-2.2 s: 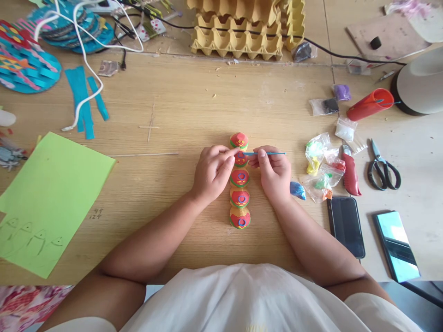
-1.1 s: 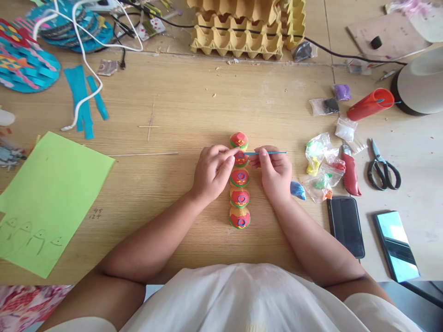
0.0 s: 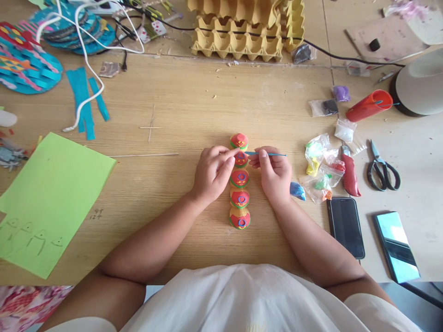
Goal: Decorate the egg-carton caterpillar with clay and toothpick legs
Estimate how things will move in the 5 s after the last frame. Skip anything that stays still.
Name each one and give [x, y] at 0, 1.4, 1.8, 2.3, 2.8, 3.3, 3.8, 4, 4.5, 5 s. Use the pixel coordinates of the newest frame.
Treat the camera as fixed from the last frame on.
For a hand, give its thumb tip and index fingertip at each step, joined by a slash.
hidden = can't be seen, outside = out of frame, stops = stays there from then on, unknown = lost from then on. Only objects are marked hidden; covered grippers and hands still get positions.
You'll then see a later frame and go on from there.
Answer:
blue plastic sculpting tool: [266, 154] [260, 157] [259, 155] [265, 156] [266, 155] [266, 155] [265, 155] [267, 155] [317, 145] [328, 183]
left hand: [232, 157]/[241, 150] [231, 157]/[239, 152] [231, 156]/[240, 152] [230, 156]/[237, 150] [234, 170]/[240, 158] [234, 169]/[241, 157] [238, 171]/[241, 159] [220, 157]/[234, 150] [218, 152]/[215, 135] [208, 163]/[202, 138]
right hand: [261, 150]/[255, 152] [257, 154]/[250, 156] [256, 155]/[250, 156] [259, 155]/[252, 156] [261, 152]/[254, 150] [261, 152]/[252, 152] [260, 153]/[251, 154] [262, 152]/[254, 152] [322, 140]/[310, 141] [313, 182]/[310, 175]

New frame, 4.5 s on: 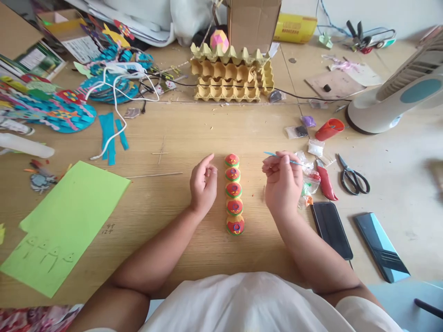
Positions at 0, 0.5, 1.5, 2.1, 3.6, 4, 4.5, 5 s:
blue plastic sculpting tool: [282, 159] [300, 187] [271, 188] [260, 200] [259, 202] [260, 206] [264, 214] [262, 222]
small bag of blue clay: [279, 196] [279, 196] [257, 202] [246, 215] [244, 220] [244, 222] [241, 221] [238, 223]
left hand: [214, 168]/[211, 156] [206, 177]/[202, 158] [222, 203]/[225, 202] [228, 213]/[233, 209] [236, 221]/[238, 221] [232, 217]/[235, 223] [234, 220]/[236, 216] [234, 222]/[237, 219]
right hand: [284, 155]/[277, 156] [288, 187]/[287, 182] [249, 210]/[254, 196] [243, 223]/[242, 212] [240, 231]/[242, 214] [239, 231]/[241, 217] [244, 226]/[241, 218] [244, 227]/[239, 222]

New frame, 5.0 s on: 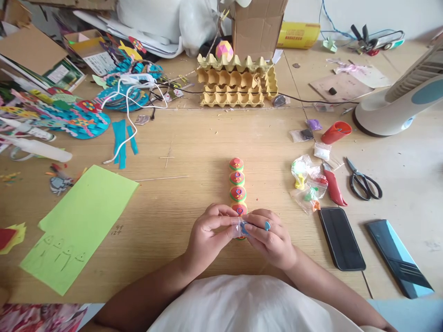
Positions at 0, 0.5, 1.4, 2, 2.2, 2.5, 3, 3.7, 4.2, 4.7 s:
blue plastic sculpting tool: [267, 227] [274, 210] [269, 208] [273, 204] [274, 203] [277, 205] [260, 207] [283, 189] [292, 184] [253, 210]
small bag of blue clay: [243, 228] [253, 220] [250, 225] [255, 220] [255, 219] [256, 219] [251, 228] [274, 210] [282, 200] [281, 197]
left hand: [238, 226]/[242, 223] [227, 216]/[230, 219] [230, 220]/[238, 218] [221, 211]/[228, 222] [231, 217]/[232, 219] [238, 224]/[239, 218] [245, 230]/[236, 237] [232, 215]/[241, 206] [227, 211]/[229, 196] [232, 224]/[238, 204]
right hand: [249, 232]/[244, 226] [249, 226]/[251, 215] [246, 235]/[249, 220] [249, 227]/[254, 214] [250, 226]/[255, 214] [251, 226]/[256, 216] [246, 233]/[245, 225] [272, 200]/[266, 204] [273, 194]/[269, 188] [238, 225]/[232, 226]

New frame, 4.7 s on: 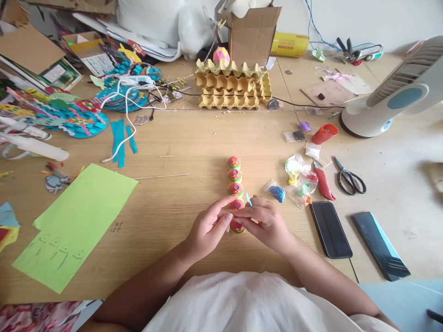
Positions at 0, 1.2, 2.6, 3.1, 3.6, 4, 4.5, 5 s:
blue plastic sculpting tool: [250, 202] [249, 198] [247, 198] [247, 200] [247, 202] [260, 205] [261, 206] [257, 204]
small piece of blue clay: [233, 213] [239, 213] [239, 212] [236, 216] [237, 215] [236, 216] [237, 216] [239, 220]
left hand: [231, 216]/[236, 197] [231, 213]/[237, 201] [234, 215]/[237, 214] [236, 219]/[239, 210] [231, 214]/[236, 213] [234, 214]/[238, 216] [234, 216]/[238, 214] [238, 221]/[239, 213]
right hand: [236, 216]/[231, 216] [241, 209]/[241, 223] [237, 213]/[233, 220] [237, 218]/[236, 227] [235, 224]/[233, 219] [236, 221]/[236, 209] [241, 218]/[236, 212] [243, 217]/[240, 224]

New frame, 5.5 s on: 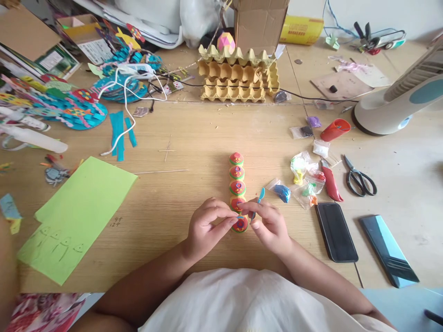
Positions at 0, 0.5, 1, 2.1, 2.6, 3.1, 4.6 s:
left hand: [236, 217]/[237, 218] [235, 217]/[235, 221] [229, 216]/[234, 217] [242, 225]/[242, 218] [236, 217]/[238, 218] [237, 219]/[239, 219] [236, 221]/[240, 220]
right hand: [250, 223]/[238, 207] [238, 224]/[235, 213] [242, 222]/[236, 216] [245, 221]/[240, 227] [260, 219]/[237, 209] [241, 222]/[237, 214] [255, 230]/[239, 214]

